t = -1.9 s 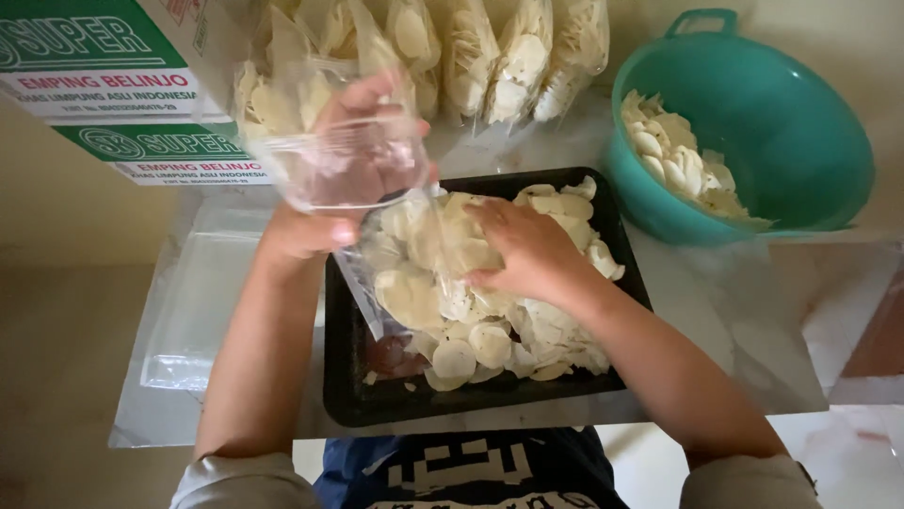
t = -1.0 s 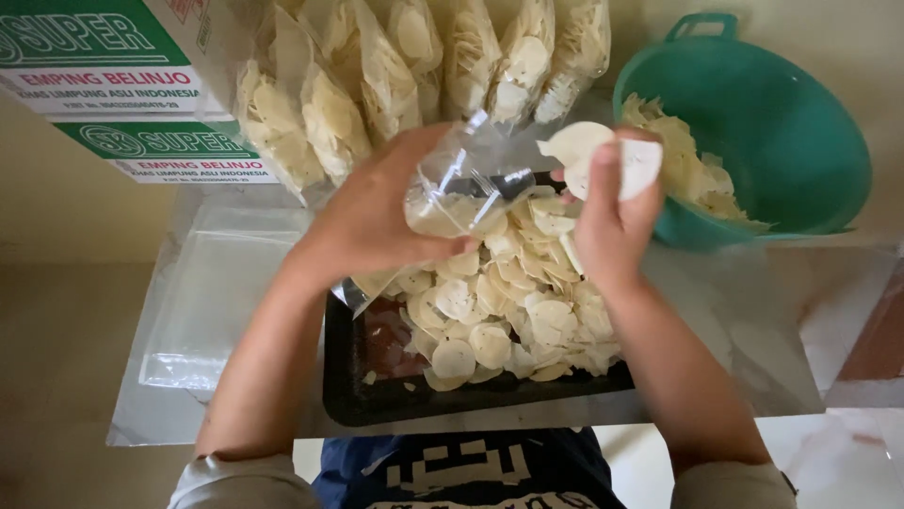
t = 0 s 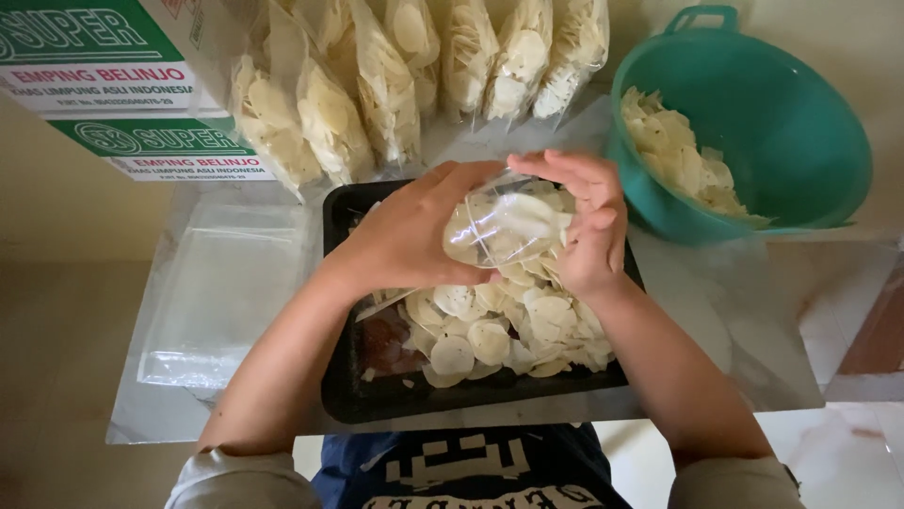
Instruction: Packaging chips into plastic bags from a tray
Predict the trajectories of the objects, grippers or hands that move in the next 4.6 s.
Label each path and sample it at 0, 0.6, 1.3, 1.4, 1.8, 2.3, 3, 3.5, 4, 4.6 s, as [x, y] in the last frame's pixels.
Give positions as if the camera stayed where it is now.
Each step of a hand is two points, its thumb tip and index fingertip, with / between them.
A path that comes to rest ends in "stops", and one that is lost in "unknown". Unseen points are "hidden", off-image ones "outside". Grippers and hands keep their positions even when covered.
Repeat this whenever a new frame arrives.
clear plastic bag: [487, 229] [473, 221] [448, 208] [449, 208] [396, 194] [397, 181] [398, 164] [411, 168] [420, 173] [419, 175]
left hand: [487, 281]/[495, 168] [484, 276]/[491, 156] [471, 267]/[468, 131] [469, 268]/[467, 130] [396, 211]/[388, 72] [417, 197]/[371, 53] [422, 203]/[386, 65] [433, 223]/[414, 85] [437, 230]/[428, 91] [436, 233]/[426, 92]
right hand: [606, 218]/[556, 159] [596, 187]/[577, 128] [578, 177]/[551, 143] [578, 176]/[550, 144] [580, 176]/[554, 142] [476, 310]/[465, 243] [507, 278]/[479, 248] [511, 268]/[499, 238] [507, 252]/[497, 232] [496, 242]/[490, 234]

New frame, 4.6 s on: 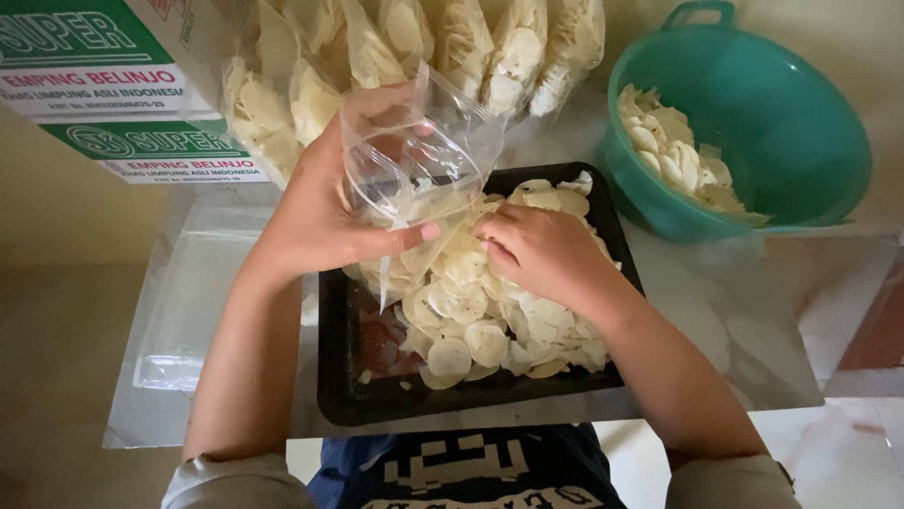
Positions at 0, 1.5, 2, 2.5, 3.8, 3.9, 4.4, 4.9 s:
clear plastic bag: [414, 177] [414, 172] [411, 173] [415, 177] [409, 181] [410, 182] [419, 196] [449, 223]
handful of round white chips: hidden hidden hidden [461, 264] [473, 252] [478, 241] [561, 170] hidden
left hand: [431, 235]/[420, 93] [430, 234]/[419, 91] [430, 236]/[418, 90] [429, 237]/[420, 97] [424, 240]/[418, 100] [420, 238]/[417, 100] [427, 258]/[440, 125] [427, 281]/[469, 156]
right hand: [493, 242]/[487, 234] [451, 292]/[446, 255] [468, 272]/[436, 249] [473, 275]/[452, 251] [484, 248]/[473, 232] [481, 241]/[472, 217] [566, 184]/[590, 167] [586, 208]/[585, 137]

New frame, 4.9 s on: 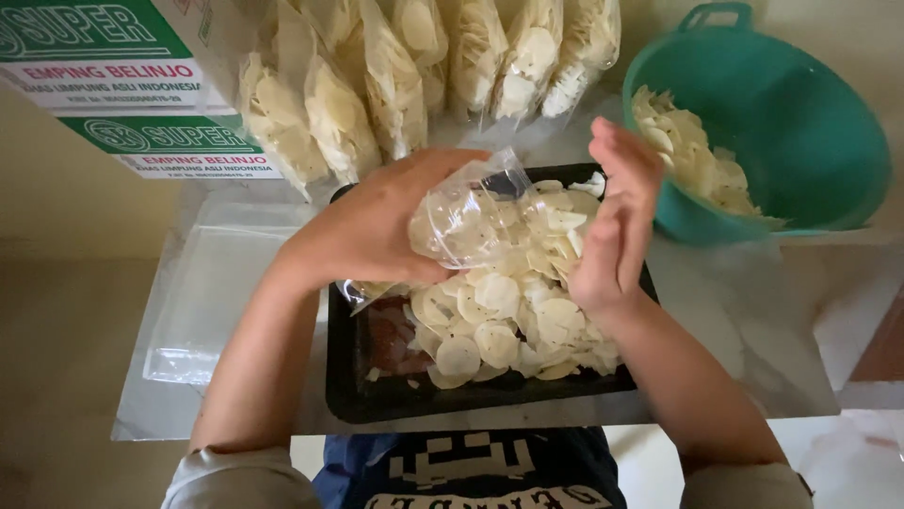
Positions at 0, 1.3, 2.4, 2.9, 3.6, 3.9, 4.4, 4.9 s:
clear plastic bag: [462, 222] [448, 209] [442, 190] [452, 215] [465, 226] [479, 233] [454, 186] [521, 115]
handful of round white chips: hidden [489, 268] [547, 207] [552, 212] [554, 202] [527, 216] hidden hidden
left hand: [439, 280]/[483, 157] [419, 271]/[464, 139] [442, 244]/[459, 123] [450, 271]/[476, 148] [452, 282]/[485, 168] [457, 293]/[500, 174] [495, 225]/[437, 73] [407, 144]/[400, 63]
right hand: [602, 209]/[602, 139] [499, 276]/[482, 265] [561, 211]/[545, 182] [553, 219]/[520, 199] [530, 192]/[527, 169] [538, 186]/[543, 170] [560, 149]/[598, 81] [510, 185]/[495, 108]

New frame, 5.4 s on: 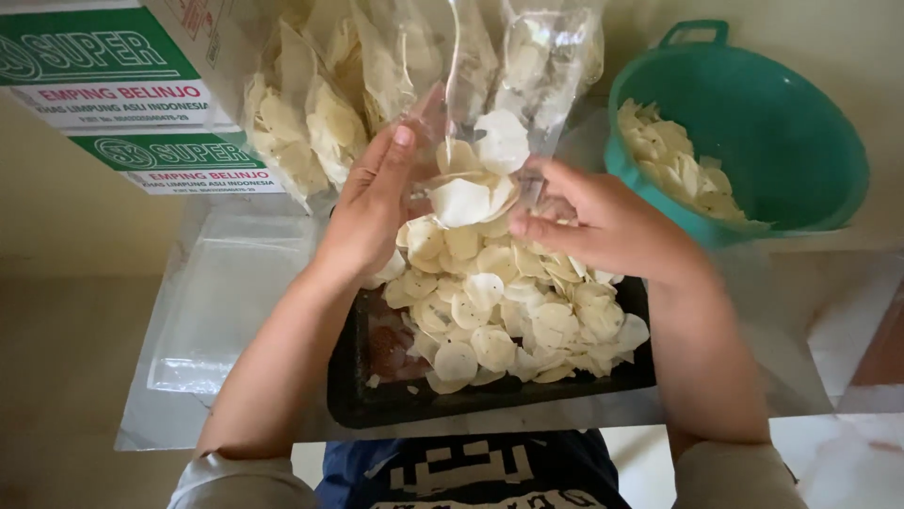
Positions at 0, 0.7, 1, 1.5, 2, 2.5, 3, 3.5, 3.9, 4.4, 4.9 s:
clear plastic bag: [487, 120] [484, 123] [481, 131] [503, 211] [498, 177] [451, 228] [422, 260] [447, 258] [461, 269] [426, 258] [417, 260]
few round white chips: hidden hidden hidden hidden hidden hidden hidden [569, 176] [554, 225] hidden hidden
left hand: [408, 139]/[445, 116] [419, 142]/[450, 100] [424, 154]/[457, 128] [487, 249]/[498, 158] [519, 247]/[388, 81] [465, 278]/[400, 81] [402, 339]/[436, 150] [440, 335]/[466, 167] [442, 345]/[483, 183] [409, 341]/[441, 162] [401, 333]/[432, 162]
right hand: [517, 230]/[514, 168] [538, 209]/[518, 172] [537, 213]/[515, 189] [537, 256]/[515, 217] [508, 245]/[484, 208] [482, 326]/[468, 309] [475, 290]/[465, 284] [592, 186]/[604, 155] [571, 211]/[577, 193] [502, 256]/[488, 247] [452, 301]/[462, 298]

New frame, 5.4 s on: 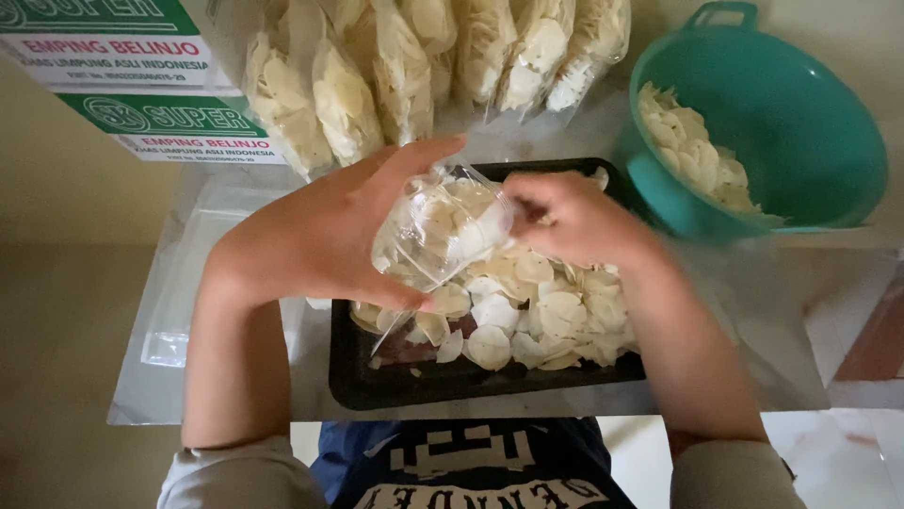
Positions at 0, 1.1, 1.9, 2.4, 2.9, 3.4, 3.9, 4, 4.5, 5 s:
clear plastic bag: [435, 240] [446, 249] stops
speckled round white chips: hidden [557, 167] [541, 188] [534, 188] [533, 187] [534, 189] [532, 191] [531, 192] [556, 178] [521, 219]
left hand: [426, 318]/[449, 138] [445, 318]/[484, 149] [442, 322]/[492, 169] [448, 321]/[482, 179] [449, 323]/[483, 178] [438, 323]/[501, 159] [439, 328]/[508, 156] [440, 326]/[506, 161] [435, 321]/[484, 181] [439, 332]/[473, 170]
right hand: [504, 221]/[506, 222] [584, 176]/[590, 131] [566, 187]/[560, 134] [556, 191]/[552, 146] [555, 191]/[554, 156] [554, 192]/[557, 163] [550, 193]/[550, 162] [547, 194]/[551, 161] [571, 177]/[582, 162] [555, 198]/[523, 185]

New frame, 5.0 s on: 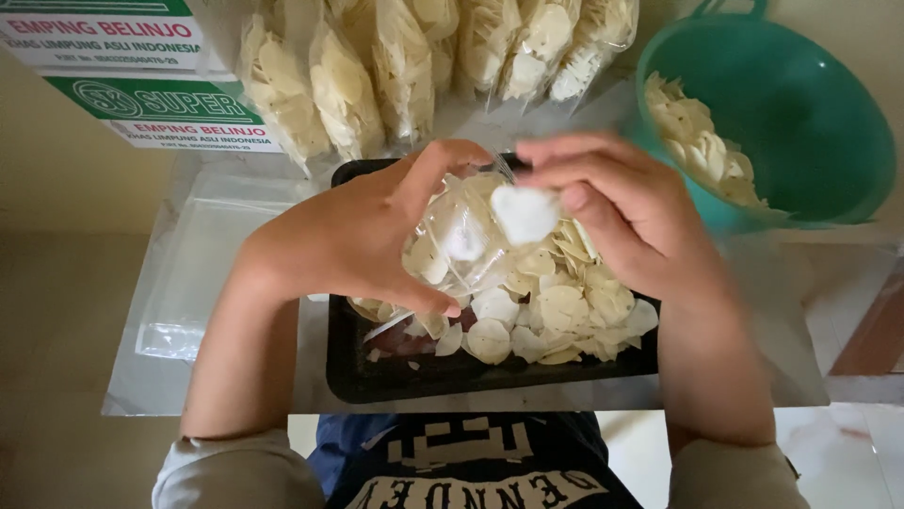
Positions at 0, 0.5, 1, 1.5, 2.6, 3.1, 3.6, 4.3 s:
clear plastic bag: [452, 243] [450, 233] [446, 269] [493, 247] [446, 198] [444, 195] [477, 222] [494, 240]
handful of round white chips: hidden hidden hidden hidden hidden hidden [622, 193] [576, 201]
left hand: [439, 326]/[474, 162] [425, 274]/[468, 75] [409, 315]/[481, 87] [451, 262]/[464, 248] [469, 282]/[365, 9] [457, 290]/[407, 24] [487, 290]/[487, 147] [494, 307]/[527, 175]
right hand: [559, 190]/[526, 178] [558, 199]/[554, 110] [520, 286]/[519, 275] [547, 272]/[533, 260] [488, 323]/[477, 298] [464, 293]/[480, 307] [631, 183]/[641, 155] [544, 203]/[551, 160]

